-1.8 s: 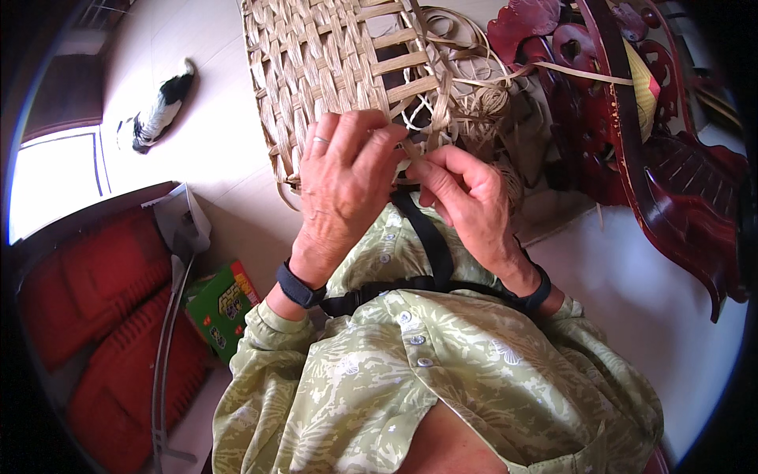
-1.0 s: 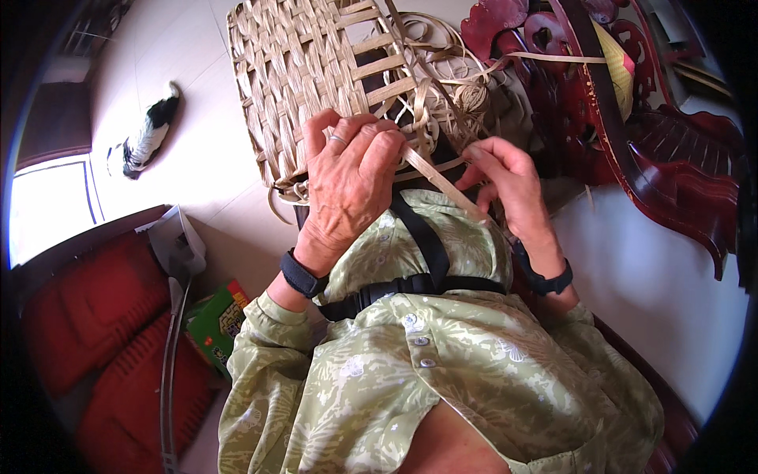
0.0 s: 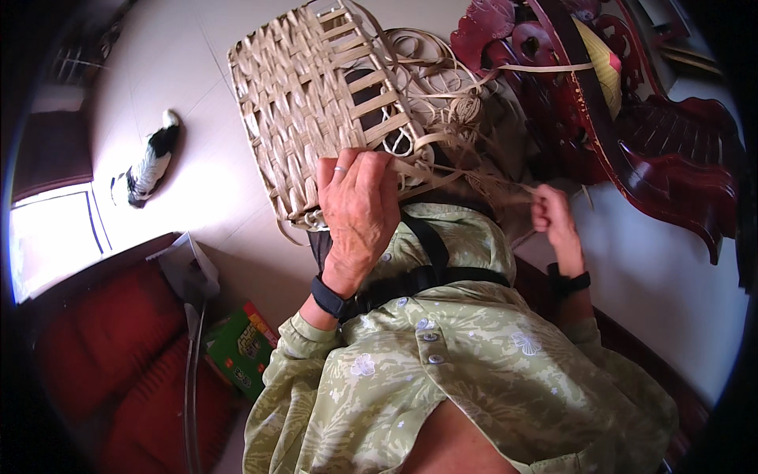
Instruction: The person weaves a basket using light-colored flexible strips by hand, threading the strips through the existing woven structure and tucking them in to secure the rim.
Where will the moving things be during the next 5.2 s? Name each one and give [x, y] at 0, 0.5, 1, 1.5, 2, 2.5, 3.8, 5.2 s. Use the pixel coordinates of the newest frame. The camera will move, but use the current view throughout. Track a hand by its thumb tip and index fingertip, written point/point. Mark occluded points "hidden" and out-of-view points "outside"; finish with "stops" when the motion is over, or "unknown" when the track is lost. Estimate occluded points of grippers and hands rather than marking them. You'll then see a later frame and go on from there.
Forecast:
long beige weaving strip: [462, 177] [419, 180] [460, 154] [408, 180] [489, 165] [420, 186] [409, 178] [412, 174]
left hand: [396, 169]/[393, 164] [391, 170]/[392, 162] [377, 168]/[385, 161] stops
right hand: [537, 189]/[539, 204] [428, 171]/[441, 157] [537, 153]/[539, 156] [434, 175]/[447, 165] [585, 151]/[589, 152] [447, 181]/[454, 187] [417, 189]/[434, 186] [446, 166]/[453, 163]

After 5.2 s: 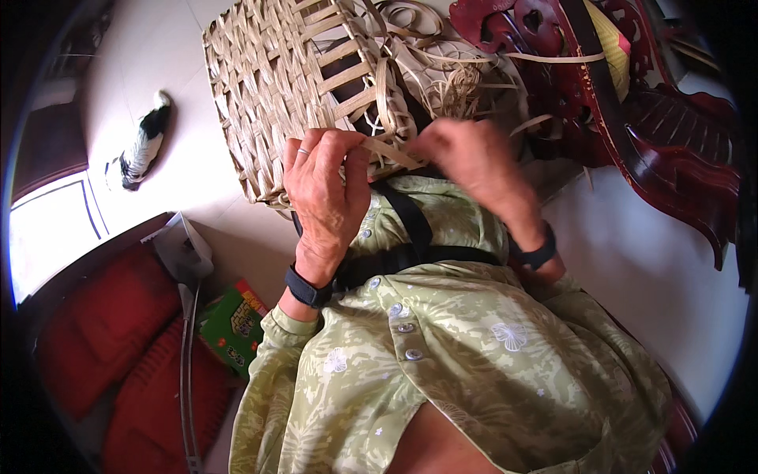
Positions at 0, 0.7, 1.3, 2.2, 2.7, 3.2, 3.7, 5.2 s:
long beige weaving strip: [393, 153] [393, 152] [524, 160] [529, 178] [483, 129] [404, 163] [554, 141] [392, 163]
right hand: [432, 144]/[441, 141] [416, 146]/[430, 147] [659, 136]/[664, 127] [677, 165]/[686, 157] [557, 114]/[544, 130] [460, 126]/[459, 130] [699, 169]/[687, 168] [423, 174]/[417, 169]

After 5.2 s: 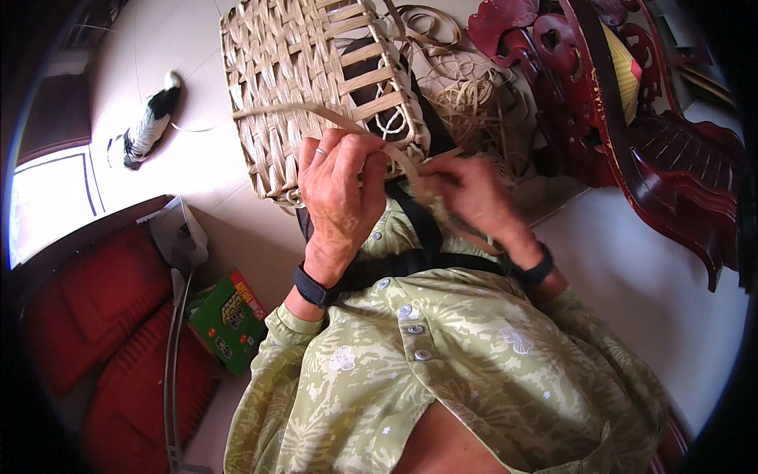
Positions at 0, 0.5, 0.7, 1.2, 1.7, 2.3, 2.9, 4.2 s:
woven beige basket: [317, 92] [318, 93] [315, 91] [308, 101] [315, 101] [317, 92] [317, 99] [310, 122]
long beige weaving strip: [405, 164] [423, 163] [414, 157] [399, 116] [396, 110] [400, 59] [377, 75] [380, 118]
left hand: [375, 150]/[377, 145] [380, 148]/[381, 144] [380, 147]/[380, 144] [365, 151]/[349, 136] [367, 136]/[359, 122] [385, 116]/[371, 108] [370, 106]/[367, 96] [335, 71]/[350, 59]
right hand: [433, 178]/[427, 172] [547, 130]/[547, 102] [401, 187]/[412, 124] [386, 114]/[390, 102] [410, 104]/[409, 84] [441, 55]/[438, 45] [394, 82]/[388, 85] [384, 127]/[392, 141]

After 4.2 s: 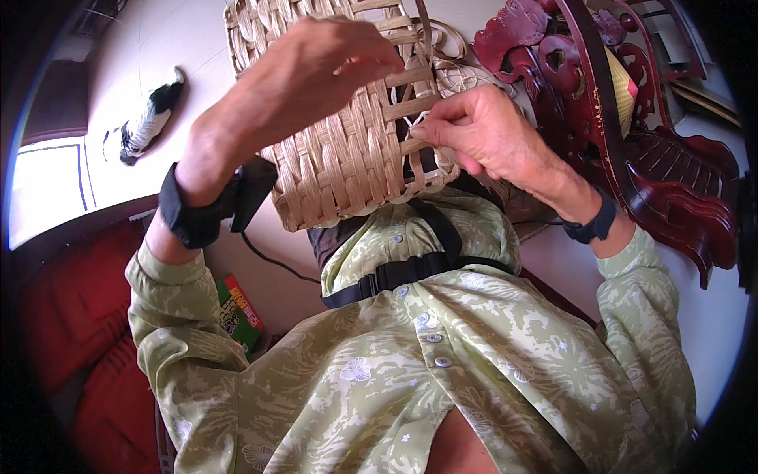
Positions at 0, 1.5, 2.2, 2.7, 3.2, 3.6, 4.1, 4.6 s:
woven beige basket: [346, 118] [345, 124] [318, 136] [342, 135] [347, 132] [351, 134] [346, 132] [340, 141]
long beige weaving strip: [416, 121] [443, 149] [432, 133] [422, 92] [527, 91] [441, 141] [441, 166] [483, 173]
left hand: [383, 70]/[396, 61] [413, 149]/[415, 114] [379, 129]/[375, 118] [421, 154]/[413, 136] [419, 161]/[412, 151] [416, 166]/[409, 154] [407, 156]/[408, 149] [401, 157]/[401, 152]
right hand: [421, 130]/[425, 144] [458, 141]/[488, 129] [491, 175]/[463, 164] outside unknown

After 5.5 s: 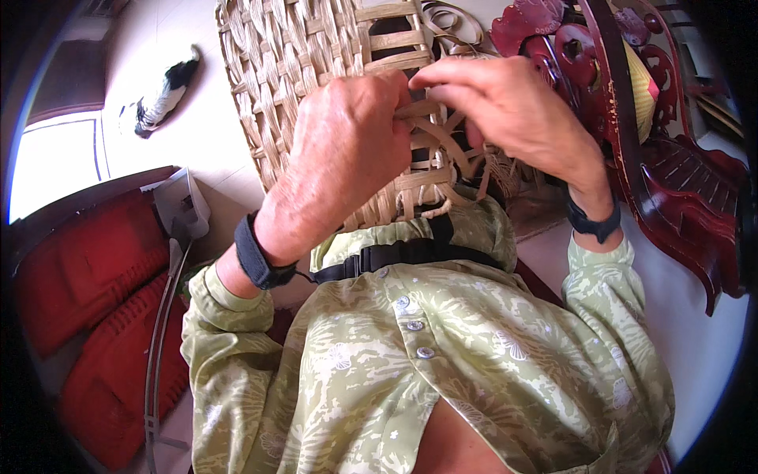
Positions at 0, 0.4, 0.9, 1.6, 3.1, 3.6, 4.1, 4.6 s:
woven beige basket: [332, 101] [329, 104] [326, 114] [332, 106] [350, 131] [354, 87] [360, 87] [365, 100]
long beige weaving strip: [448, 140] [430, 144] [474, 175] [478, 133] [457, 158] [452, 168] [520, 173] [526, 34]
left hand: [395, 114]/[392, 105] [397, 119]/[390, 105] [396, 103]/[392, 94] [382, 96]/[392, 50] [278, 121]/[257, 98] [257, 9]/outside [431, 93]/[443, 72] [450, 110]/[445, 92]
right hand: [448, 100]/[430, 90] [430, 113]/[423, 94] [413, 95]/[428, 117] [409, 97]/[403, 115] [466, 169]/[500, 156] [462, 231]/[504, 215] [599, 328]/[547, 271] outside

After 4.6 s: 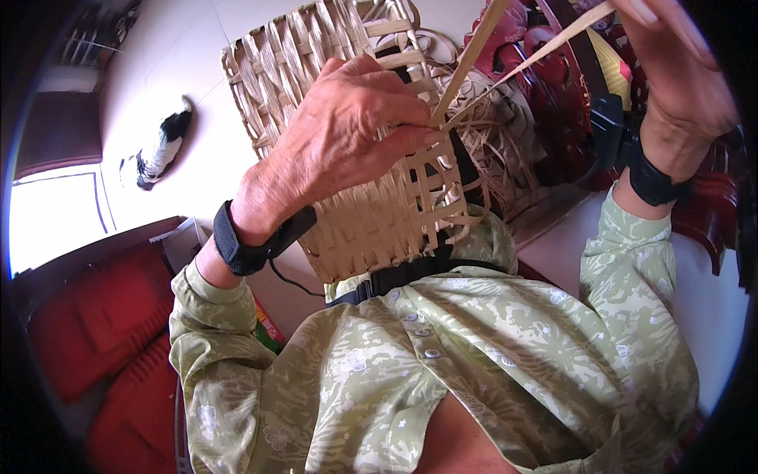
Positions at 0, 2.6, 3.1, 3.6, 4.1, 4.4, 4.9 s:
woven beige basket: [349, 140] [335, 139] [330, 141] [331, 145] [325, 151] [322, 152] [316, 148]
long beige weaving strip: [471, 57] [400, 102] [412, 114] [407, 123] [358, 85] [350, 78] [356, 91]
left hand: [424, 137]/[418, 121] [398, 123]/[392, 104] [376, 130]/[378, 112] [366, 90]/[370, 74] [362, 101]/[358, 74] [361, 101]/[352, 73] [354, 106]/[342, 83]
right hand: [520, 11]/outside [400, 89]/[397, 66] [418, 121]/[402, 90] [421, 106]/[419, 89] [369, 63]/[374, 57] [357, 58]/[355, 50] [381, 91]/[379, 79]

